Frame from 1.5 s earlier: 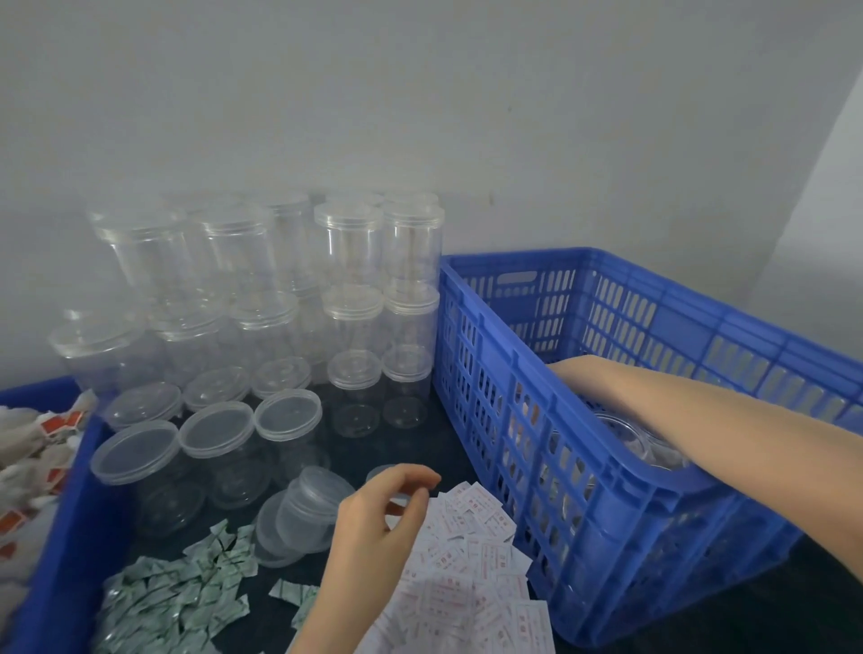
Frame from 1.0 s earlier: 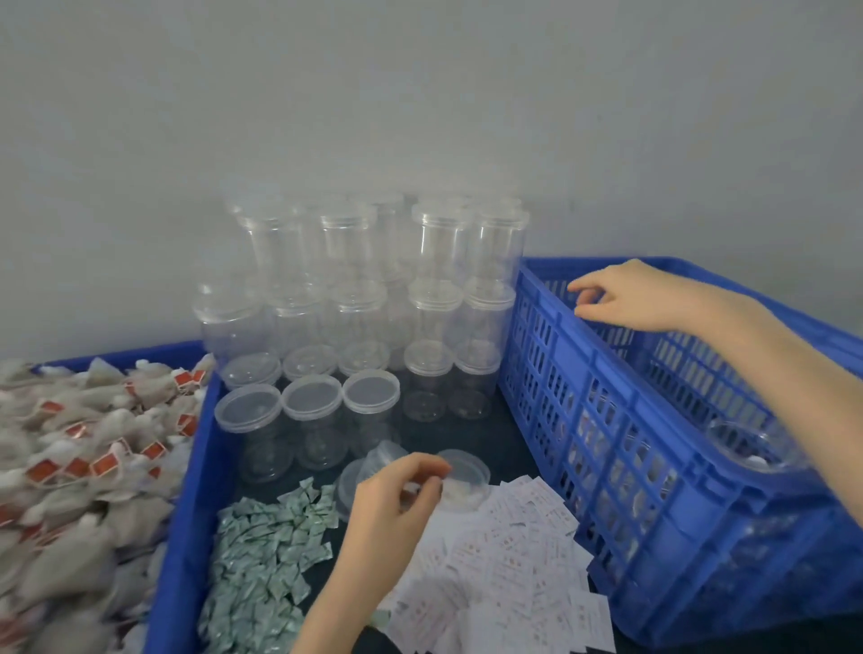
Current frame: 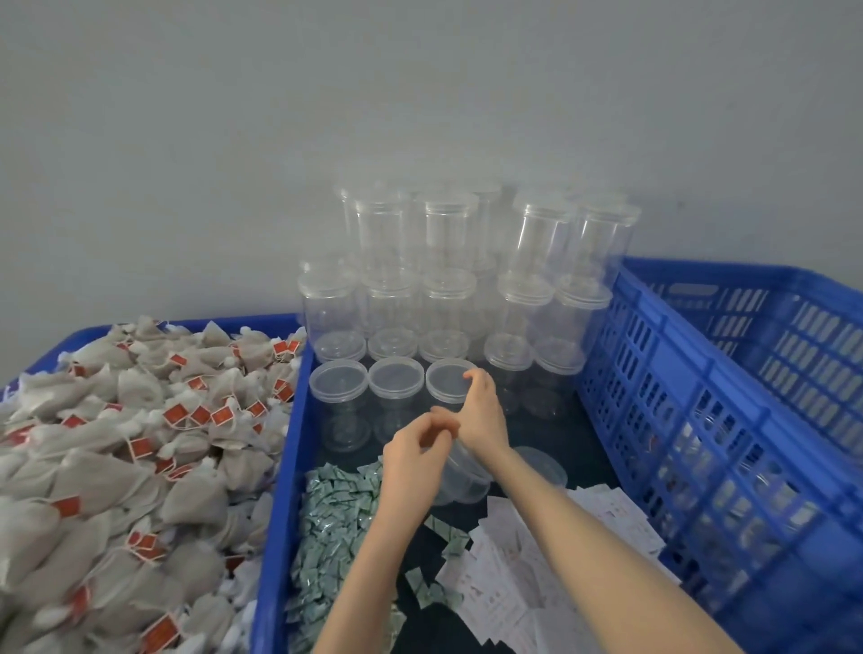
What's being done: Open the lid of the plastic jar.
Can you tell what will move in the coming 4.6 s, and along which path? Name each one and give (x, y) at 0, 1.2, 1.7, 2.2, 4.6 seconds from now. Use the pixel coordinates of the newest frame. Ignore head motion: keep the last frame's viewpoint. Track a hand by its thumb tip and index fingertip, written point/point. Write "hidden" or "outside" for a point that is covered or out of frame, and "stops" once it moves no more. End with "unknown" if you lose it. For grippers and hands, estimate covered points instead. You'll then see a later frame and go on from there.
clear plastic jar: (450, 402) (459, 503) (457, 495) (443, 547) (450, 524)
translucent round jar lid: (452, 378) (466, 446) (459, 449) (450, 488) (447, 482)
left hand: (443, 436)/(465, 428) (496, 489)/(445, 413) (502, 457)/(426, 420) (462, 539)/(460, 414) (456, 540)/(442, 400)
right hand: (434, 408)/(463, 377) (436, 518)/(468, 428) unknown

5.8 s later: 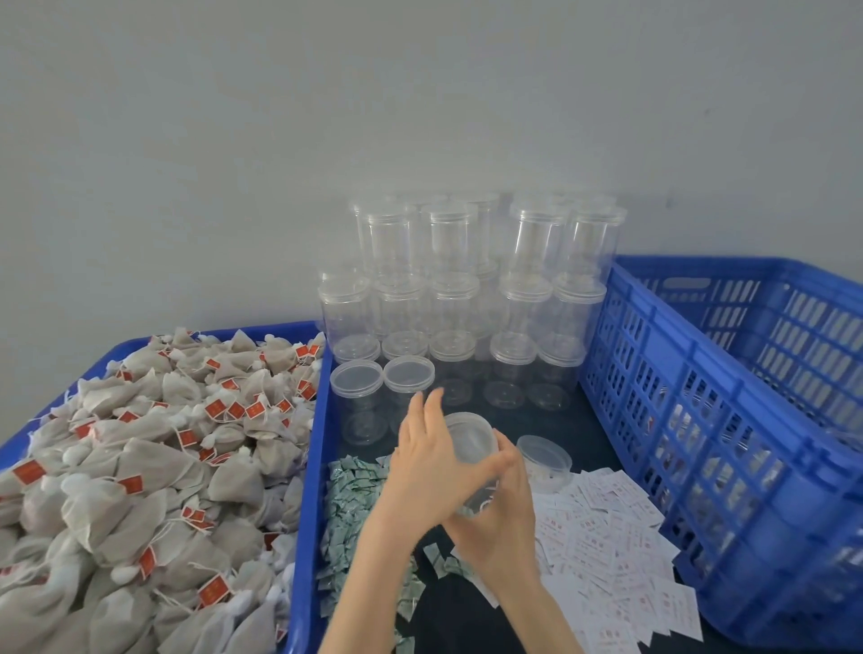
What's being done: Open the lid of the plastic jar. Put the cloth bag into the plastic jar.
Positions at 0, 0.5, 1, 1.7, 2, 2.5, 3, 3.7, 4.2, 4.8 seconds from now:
clear plastic jar: hidden hidden (472, 482) (559, 464) (566, 462) (547, 452) (466, 458) (364, 494) (352, 501) (344, 499)
translucent round jar lid: (465, 440) (461, 438) (465, 435) (512, 383) (514, 421) (491, 424) (488, 427) (481, 433) stops
left hand: (512, 451)/(443, 384) (497, 440)/(446, 412) (496, 445)/(449, 397) (538, 397)/(495, 370) (521, 429)/(500, 406) (513, 428)/(501, 419) (434, 406)/(427, 386) (222, 464)/(234, 448) (201, 460)/(221, 449) (228, 348)/(242, 345)

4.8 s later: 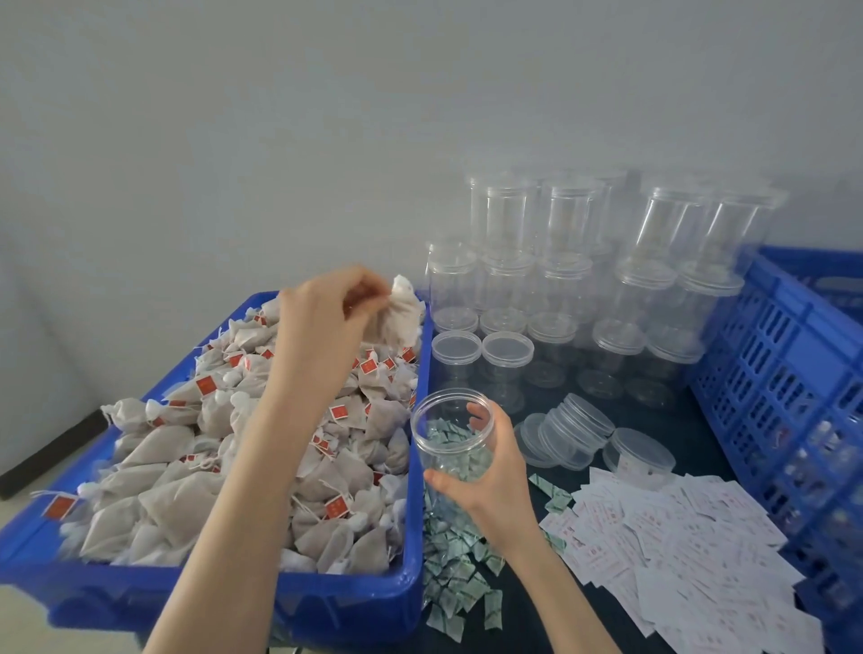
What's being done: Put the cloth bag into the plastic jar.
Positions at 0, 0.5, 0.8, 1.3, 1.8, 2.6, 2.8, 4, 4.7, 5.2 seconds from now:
white cloth bag with red tag: (399, 314) (457, 431) (466, 460) (458, 470) (459, 471) hidden hidden hidden hidden hidden
white cloth bag with red tag: hidden hidden hidden (395, 405) (393, 360) (461, 457) (462, 465) (458, 470) hidden hidden
white cloth bag with red tag: hidden hidden hidden hidden hidden hidden hidden (396, 364) (452, 448) (444, 446)
left hand: (377, 298)/(391, 296) (467, 413)/(473, 414) (466, 423)/(481, 434) (396, 417)/(392, 414) (375, 341)/(391, 339) (468, 427)/(491, 430) (415, 372)/(431, 374) (394, 345)/(395, 327) (452, 434)/(462, 431) (343, 379)/(351, 365)

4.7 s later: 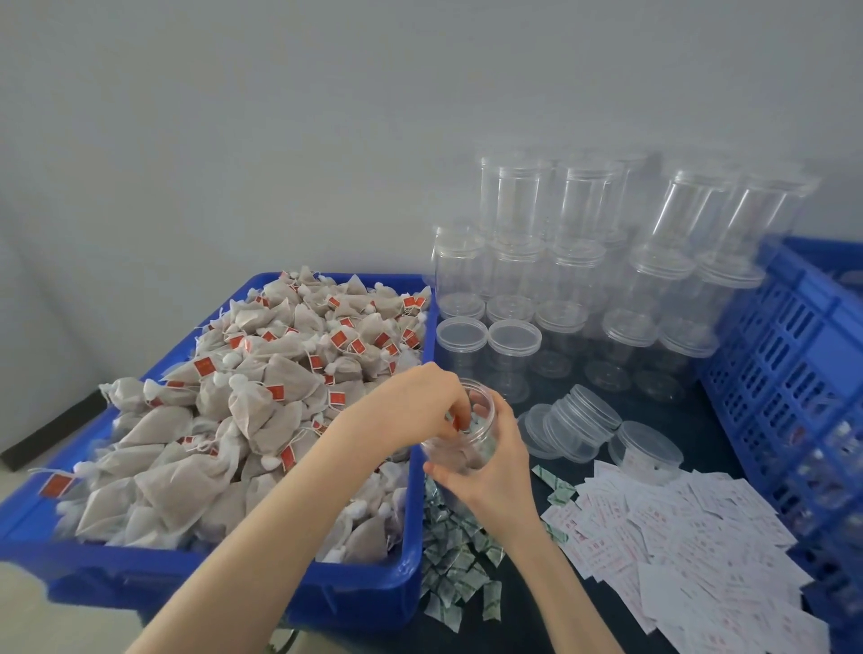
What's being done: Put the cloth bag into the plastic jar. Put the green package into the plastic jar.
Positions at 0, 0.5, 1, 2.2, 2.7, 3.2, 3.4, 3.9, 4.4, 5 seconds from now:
clear plastic jar: (462, 442) (454, 436) (453, 436) (470, 441) (455, 432) (455, 432) (455, 433) (468, 437) (505, 445) (579, 454)
white cloth bag with red tag: hidden hidden (308, 373) (469, 443) (453, 437) (452, 439) (453, 440) hidden hidden hidden
white cloth bag with red tag: hidden hidden hidden (249, 403) (246, 400) (313, 360) (415, 350) (464, 435) (506, 446) (585, 456)
left hand: (455, 424)/(466, 421) (344, 364)/(353, 350) (301, 360)/(304, 366) (467, 421)/(473, 437) (244, 395)/(244, 390) (319, 347)/(324, 334) (412, 324)/(416, 315) (472, 390)/(482, 390) (501, 424)/(522, 434) (485, 475)/(496, 457)
right hand: (419, 467)/(468, 387) (419, 472)/(467, 388) (420, 473)/(467, 388) (423, 472)/(471, 390) (422, 463)/(469, 386) (421, 465)/(470, 387) (422, 464)/(468, 387) (429, 465)/(475, 385) (459, 470)/(506, 393) (539, 480)/(594, 417)

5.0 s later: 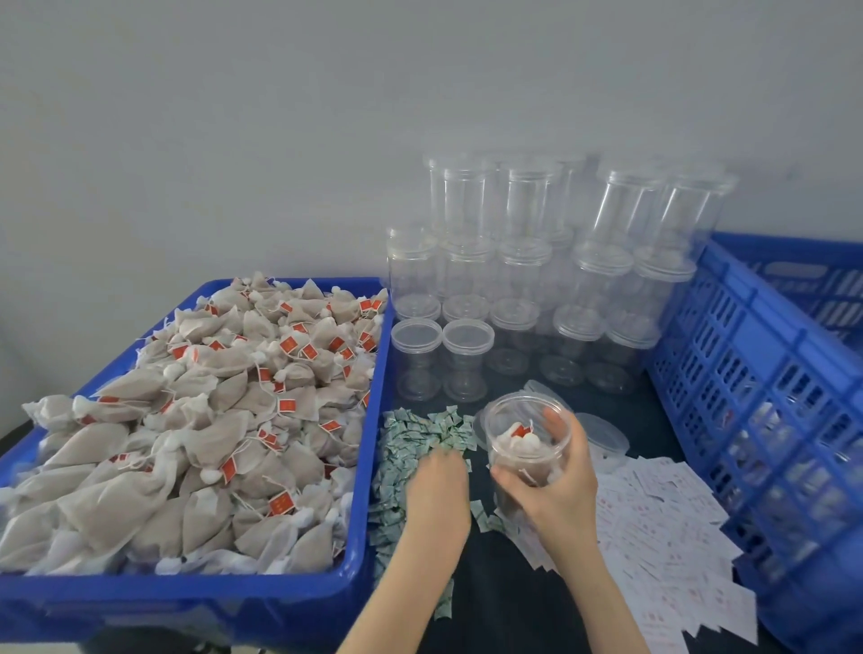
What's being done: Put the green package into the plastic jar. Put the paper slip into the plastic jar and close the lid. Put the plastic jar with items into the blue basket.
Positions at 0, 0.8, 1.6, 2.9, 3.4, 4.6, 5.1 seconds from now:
clear plastic jar: (523, 448) (523, 484) (556, 502) (644, 470) (643, 464) (706, 332) outside
white cloth bag with red tag: (522, 449) (525, 482) (563, 505) (657, 466) (659, 472) (762, 316) outside
small green packet: hidden hidden hidden (639, 471) hidden (703, 333) outside
white printed paper slip: hidden hidden hidden (595, 411) (635, 454) (710, 302) outside
left hand: (437, 474)/(448, 456) (438, 491)/(446, 480) (537, 459)/(550, 459) (583, 401)/(589, 401) (630, 432)/(643, 427) (736, 355)/(660, 262) (701, 393)/(724, 355)
right hand: (487, 475)/(536, 410) (483, 517)/(533, 444) (501, 524)/(548, 447) (600, 495)/(662, 434) (594, 486)/(652, 424) (667, 297)/(707, 236) outside

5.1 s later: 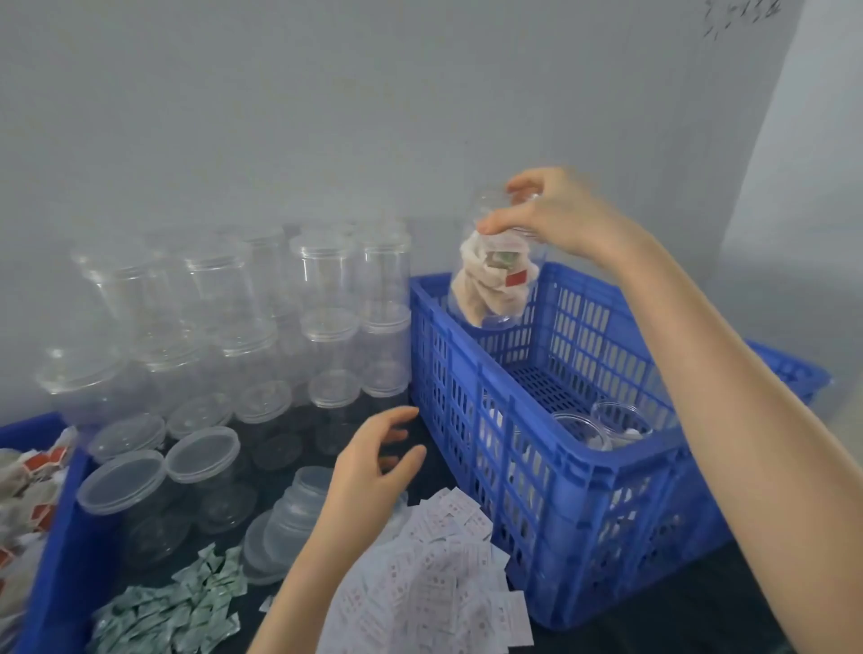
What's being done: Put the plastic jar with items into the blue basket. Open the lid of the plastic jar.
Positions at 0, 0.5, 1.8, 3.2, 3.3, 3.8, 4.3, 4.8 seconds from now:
clear plastic jar: (496, 263) (542, 328) (538, 403) hidden hidden hidden hidden hidden
white cloth bag with red tag: (496, 264) (542, 334) hidden hidden hidden hidden hidden hidden
white printed paper slip: (500, 243) (544, 319) hidden hidden hidden hidden hidden hidden
clear plastic jar: (214, 483) (214, 483) (214, 483) (206, 472) (223, 465) (268, 530) (263, 537) (277, 508)
translucent round jar lid: (202, 453) (202, 453) (202, 453) (186, 442) (192, 435) (238, 488) (241, 488) (259, 468)
left hand: (418, 448)/(420, 410) (412, 489)/(422, 464) (378, 474)/(391, 452) (194, 472)/(186, 420) (205, 470)/(189, 427) (272, 518)/(245, 419) (275, 487)/(258, 433) (238, 520)/(199, 425)
right hand: (471, 225)/(499, 188) (518, 301)/(551, 306) (532, 415)/(548, 406) (286, 491)/(287, 430) (254, 509)/(280, 408) (236, 582)/(242, 478) (195, 571)/(232, 490) (215, 558)/(277, 464)

